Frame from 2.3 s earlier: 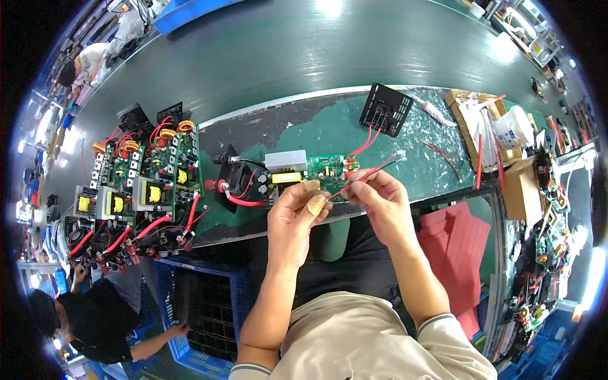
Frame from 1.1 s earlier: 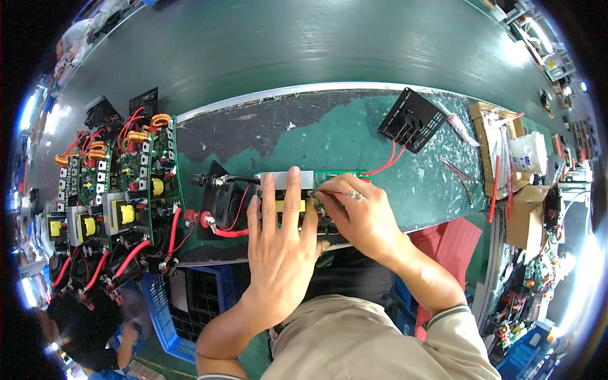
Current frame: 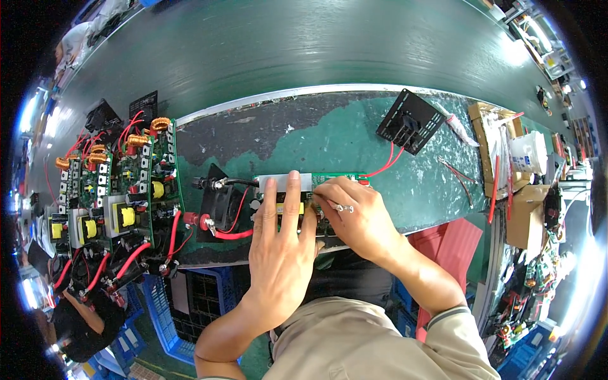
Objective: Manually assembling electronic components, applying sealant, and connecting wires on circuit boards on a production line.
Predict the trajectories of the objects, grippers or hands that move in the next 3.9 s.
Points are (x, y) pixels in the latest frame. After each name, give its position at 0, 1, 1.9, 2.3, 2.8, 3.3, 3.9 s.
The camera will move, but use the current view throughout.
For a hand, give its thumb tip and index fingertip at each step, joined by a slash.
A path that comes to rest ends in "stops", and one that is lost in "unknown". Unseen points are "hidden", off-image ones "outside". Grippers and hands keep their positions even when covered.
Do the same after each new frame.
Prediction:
thin red and black wire: (334, 204) (348, 187) (359, 187) (355, 166) (374, 185) (371, 179) (373, 177)
black vented socket panel: (410, 122) (410, 122) (410, 122) (410, 122) (417, 141) (403, 161) (405, 162)
left hand: (313, 239)/(307, 209) (327, 192)/(336, 179) (349, 192)/(356, 180) (353, 173)/(356, 162) (366, 190)/(374, 177) (358, 184)/(371, 172) (356, 182)/(371, 172)
right hand: (322, 203)/(320, 193) (359, 190)/(357, 186) (373, 177)/(368, 181) (427, 108)/(446, 89) (400, 164)/(405, 160) (381, 186)/(386, 172) (383, 185)/(390, 170)

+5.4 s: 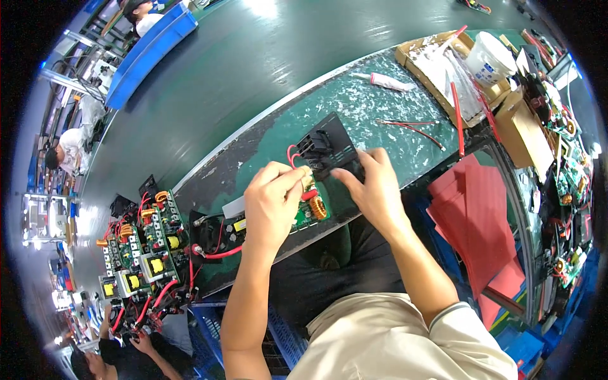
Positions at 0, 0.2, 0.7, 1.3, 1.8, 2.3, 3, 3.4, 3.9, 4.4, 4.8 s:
thin red and black wire: (307, 175) (301, 168) (299, 167) (288, 172) (278, 176) stops
black vented socket panel: (330, 148) (310, 139) (307, 140) (309, 142) (312, 140) (306, 136) stops
long red applicator stick: (458, 118) (458, 118) (458, 118) (458, 118) (458, 118) (458, 118) (458, 118) (458, 118) (472, 101) (486, 98) (486, 98)
left hand: (299, 180)/(303, 169) (294, 172)/(300, 160) (292, 171)/(295, 161) (298, 170)/(300, 164) (292, 210)/(267, 166) (297, 232)/(268, 193) (295, 227)/(267, 196) (292, 225)/(255, 191) (289, 228)/(249, 203) (249, 232)/(229, 220) (253, 224)/(236, 210)
right hand: (338, 172)/(352, 159) (314, 165)/(319, 144) (317, 169)/(315, 148) (316, 169)/(316, 150) (317, 173)/(337, 143) (319, 228)/(312, 180) (312, 228)/(301, 184) (303, 226)/(296, 182) (464, 105)/(478, 93) (461, 84)/(462, 80) (464, 86)/(461, 76)

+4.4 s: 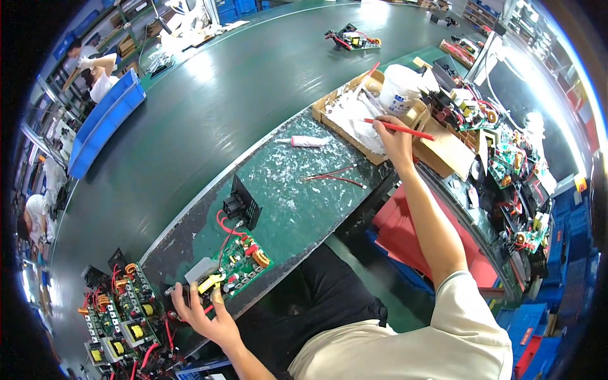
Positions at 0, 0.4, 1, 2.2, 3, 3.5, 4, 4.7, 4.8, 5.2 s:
thin red and black wire: (226, 243) (226, 243) (226, 243) (226, 243) (226, 243) (226, 243) (226, 243) (231, 236) (214, 220) hidden
green circuit board assembly with fan: (224, 273) (224, 273) (224, 273) (224, 273) (224, 273) (224, 273) (224, 273) (225, 263) (203, 249) (136, 188)
black vented socket panel: (243, 203) (243, 203) (243, 203) (243, 203) (243, 203) (243, 203) (243, 203) (243, 203) (242, 205) (175, 149)
long red applicator stick: (399, 128) (399, 129) (388, 175) (294, 304) (297, 284) (287, 281) (273, 293) (394, 166) (387, 159) (387, 159)
left hand: (212, 292)/(193, 283) (215, 285)/(197, 275) (222, 269)/(205, 258) (214, 265)/(198, 255) (214, 269)/(193, 260) (212, 269)/(192, 259) (213, 270)/(190, 258) (165, 288)/(145, 267) (134, 265)/(118, 248) (98, 200)/(87, 203)
right hand: (376, 122)/(377, 119) (378, 124)/(374, 116) (369, 166)/(364, 153) (270, 287)/(259, 286) (289, 268)/(279, 265) (271, 276)/(261, 275) (259, 285)/(244, 288) (389, 143)/(378, 131) (393, 138)/(379, 121) (309, 219)/(289, 204)

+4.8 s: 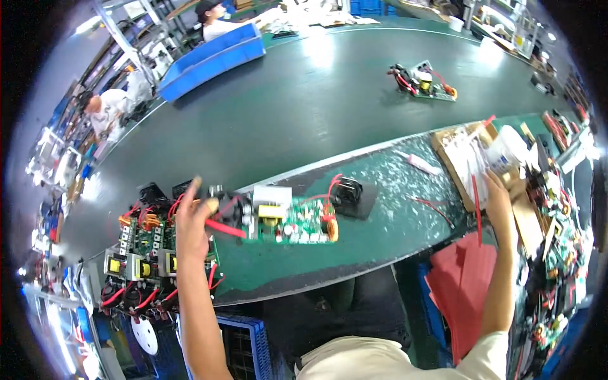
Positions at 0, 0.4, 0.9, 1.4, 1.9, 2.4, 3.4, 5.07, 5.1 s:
green circuit board assembly with fan: (285, 218) (232, 133) (194, 144) stops
black vented socket panel: (353, 197) (299, 108) (186, 141) stops
green circuit board assembly with fan: (425, 84) (425, 84) (425, 84) (412, 82) (570, 115) (314, 249) (306, 250) (309, 245) (309, 242)
left hand: (212, 203)/(198, 180) (191, 127)/(175, 125) (232, 88)/(213, 72) (370, 75)/(355, 62) (302, 24)/outside (290, 193)/(292, 170) (291, 202)/(286, 189) (262, 200)/(259, 192) (260, 198)/(256, 191)
right hand: (489, 194)/(483, 173) (398, 234)/(390, 213) (388, 235)/(383, 215) (389, 237)/(383, 221) (438, 240)/(429, 233) (323, 298)/(317, 272) (308, 186)/(298, 174) (306, 203)/(303, 201) (306, 206)/(304, 204)

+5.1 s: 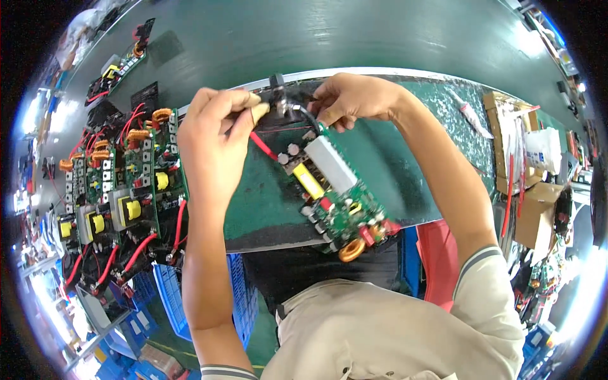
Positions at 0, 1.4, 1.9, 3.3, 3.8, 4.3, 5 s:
green circuit board assembly with fan: (328, 188) (362, 159) (374, 158) (374, 169) (411, 199) stops
white sealant tube: (471, 116) (471, 116) (471, 116) (471, 116) (448, 105) (400, 114) (409, 111)
left hand: (254, 109)/(251, 98) (326, 89)/(336, 53) (338, 115)/(342, 69) (326, 139)/(329, 82) (419, 133)/(358, 59) (378, 109)/(318, 60) (391, 110)/(331, 57)
right hand: (320, 125)/(315, 121) (353, 114)/(348, 114) (351, 112)/(348, 108) (340, 110)/(340, 100) (438, 117)/(456, 81) (429, 126)/(404, 131) (441, 115)/(415, 128)

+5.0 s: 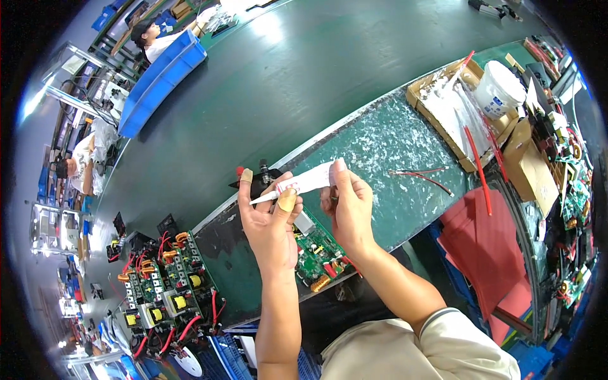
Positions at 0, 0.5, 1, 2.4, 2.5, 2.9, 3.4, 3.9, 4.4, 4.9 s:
green circuit board assembly with fan: (312, 245) (312, 245) (312, 245) (302, 228) (302, 228) (302, 228) (302, 227) (302, 228) (297, 232) (301, 245)
white sealant tube: (304, 181) (309, 183) (318, 182) (326, 194) (326, 194) (326, 194) (326, 193) (326, 192) (373, 151) (387, 132)
left hand: (288, 191)/(248, 171) (293, 192)/(254, 173) (301, 193)/(263, 174) (304, 231)/(254, 206) (304, 231)/(252, 208) (303, 230)/(252, 207) (302, 231)/(252, 206) (303, 230)/(251, 206) (255, 208)/(249, 190) (232, 221)/(231, 211)
right hand: (341, 161)/(327, 184) (340, 163)/(327, 182) (343, 164)/(318, 169) (335, 186)/(327, 186) (336, 187)/(327, 187) (337, 186)/(328, 186) (337, 185)/(328, 187) (336, 185)/(327, 184) (385, 135)/(382, 146) (385, 262)/(393, 240)

